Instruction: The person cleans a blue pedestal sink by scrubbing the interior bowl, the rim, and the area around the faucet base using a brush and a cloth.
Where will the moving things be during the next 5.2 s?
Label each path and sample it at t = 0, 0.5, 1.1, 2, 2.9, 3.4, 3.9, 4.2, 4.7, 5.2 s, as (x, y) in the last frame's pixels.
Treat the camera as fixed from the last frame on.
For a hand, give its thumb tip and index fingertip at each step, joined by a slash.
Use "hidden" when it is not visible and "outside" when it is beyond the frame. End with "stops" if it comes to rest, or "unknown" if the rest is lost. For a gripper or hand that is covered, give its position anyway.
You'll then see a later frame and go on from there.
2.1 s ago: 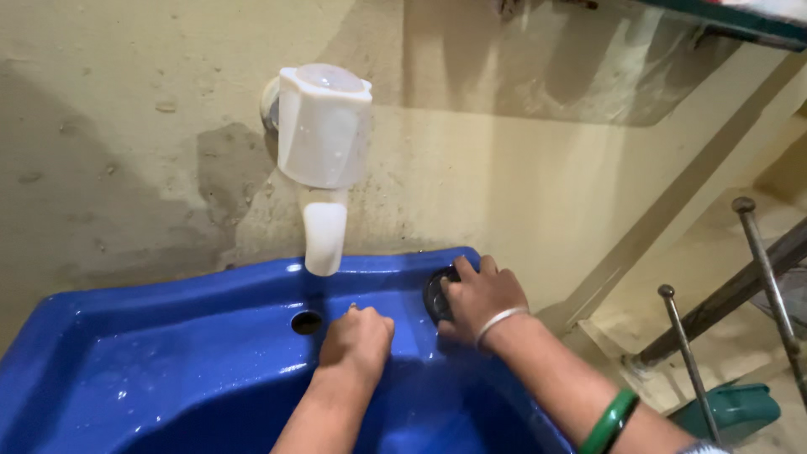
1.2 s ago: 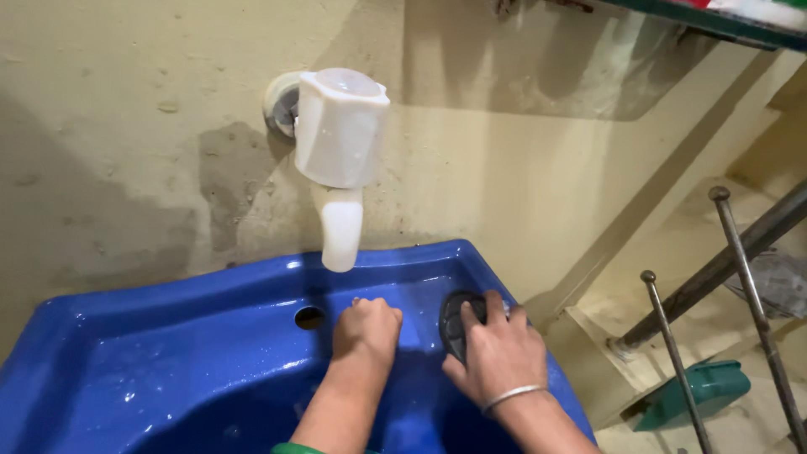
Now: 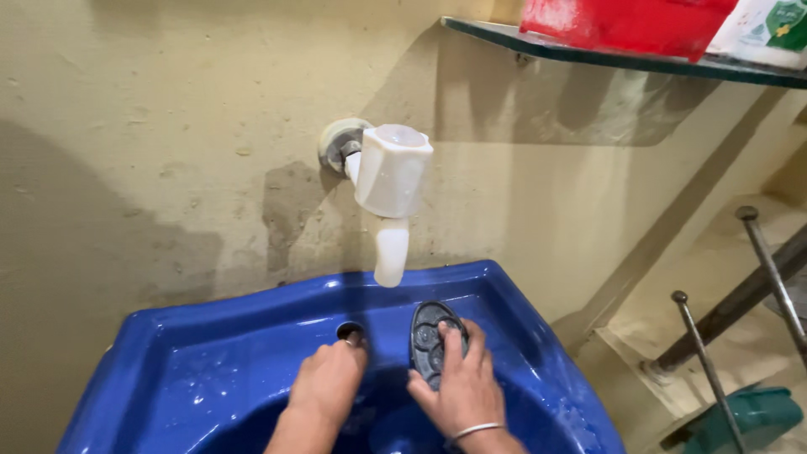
black oval scrub brush: (438, 346) (355, 350) (298, 353) (285, 361) (503, 349) (477, 331) (455, 316) (455, 347) (469, 353) (472, 352)
left hand: (354, 353)/(349, 355) (274, 372)/(273, 364) (247, 413)/(241, 386) (247, 411)/(245, 378) (404, 357)/(411, 334) (407, 328)/(405, 334) stops
right hand: (412, 374)/(445, 317) (332, 394)/(363, 327) (275, 396)/(315, 328) (257, 408)/(293, 332) (509, 396)/(498, 332) (474, 354)/(479, 307) (446, 340)/(454, 296) (461, 377)/(457, 324) (480, 382)/(461, 330) (488, 384)/(462, 331)

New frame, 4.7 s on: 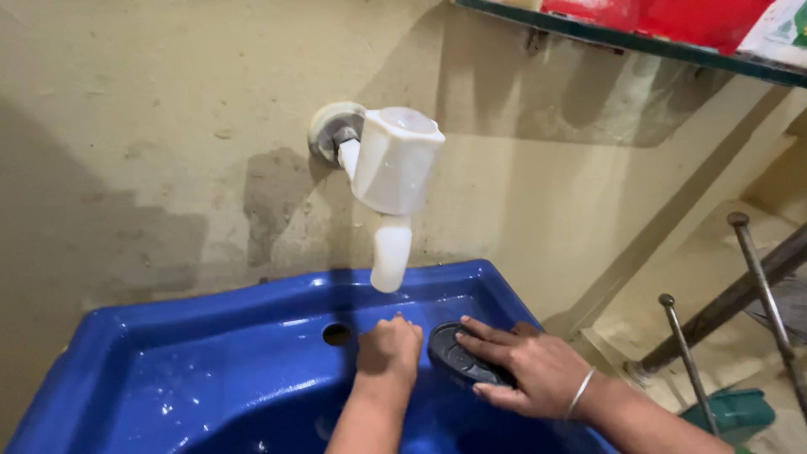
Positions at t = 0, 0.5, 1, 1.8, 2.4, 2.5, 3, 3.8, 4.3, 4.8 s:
black oval scrub brush: (469, 357) (472, 355) (476, 353) (449, 334) (457, 326) (463, 351) (470, 341) (474, 331) (514, 363) (569, 412)
left hand: (408, 321)/(403, 329) (404, 323)/(400, 330) (403, 322)/(399, 328) (408, 324)/(404, 333) (407, 325)/(402, 327) (408, 326)/(402, 333) (407, 328)/(401, 331) (403, 320)/(399, 330) (397, 360)/(395, 318) (496, 436)/(481, 410)
right hand: (480, 388)/(461, 332) (488, 390)/(461, 333) (493, 389)/(466, 331) (450, 371)/(448, 309) (459, 362)/(460, 303) (473, 394)/(465, 328) (475, 371)/(471, 312) (472, 367)/(468, 311) (544, 411)/(503, 349) outside/(555, 394)

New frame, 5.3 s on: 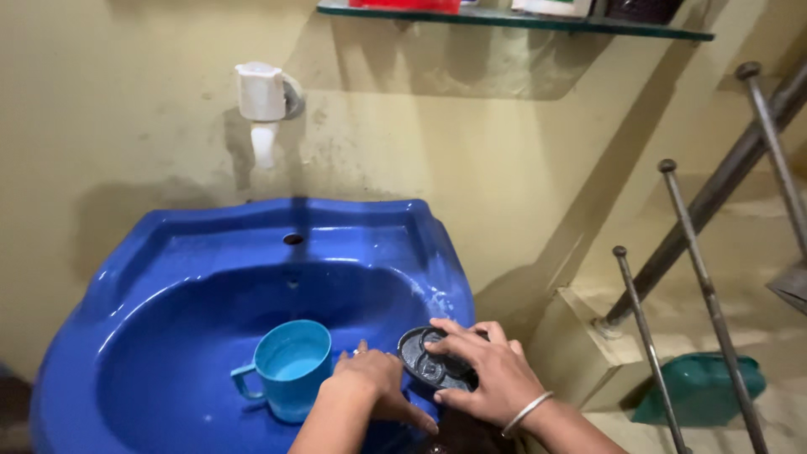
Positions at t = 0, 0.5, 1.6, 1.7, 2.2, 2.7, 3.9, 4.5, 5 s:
black oval scrub brush: (435, 361) (448, 307) (451, 314) (455, 305) (411, 391) (453, 312) (405, 256) (390, 239) (389, 242)
left hand: (428, 437)/(383, 377) (406, 427)/(401, 391) outside outside outside outside/(348, 448) (351, 267)/(357, 263) (354, 279)/(363, 274) (355, 275)/(364, 272)
right hand: (447, 401)/(434, 343) (454, 336)/(443, 289) (455, 346)/(461, 299) (455, 336)/(463, 289) (406, 423)/(417, 367) (443, 320)/(454, 285) (421, 278)/(406, 252) (397, 264)/(393, 235) (379, 266)/(393, 232)

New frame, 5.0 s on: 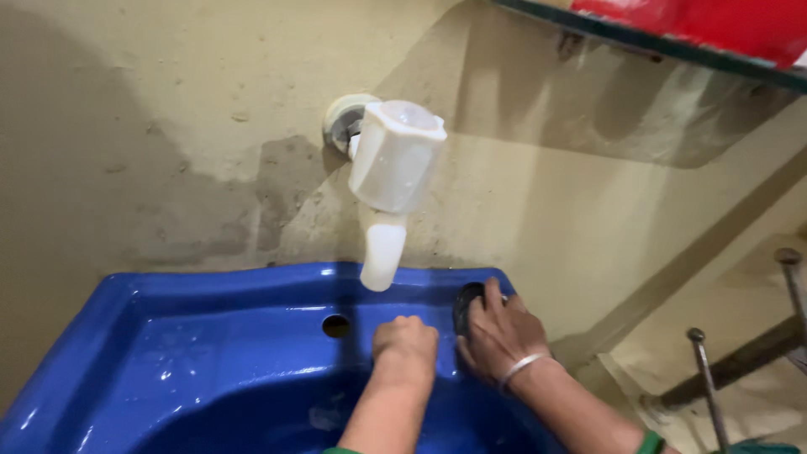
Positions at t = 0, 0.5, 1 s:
left hand: (419, 352)/(426, 342) (417, 354)/(426, 339) (405, 329)/(412, 330)
right hand: (460, 348)/(479, 301) (483, 330)/(487, 303) (460, 344)/(489, 300)

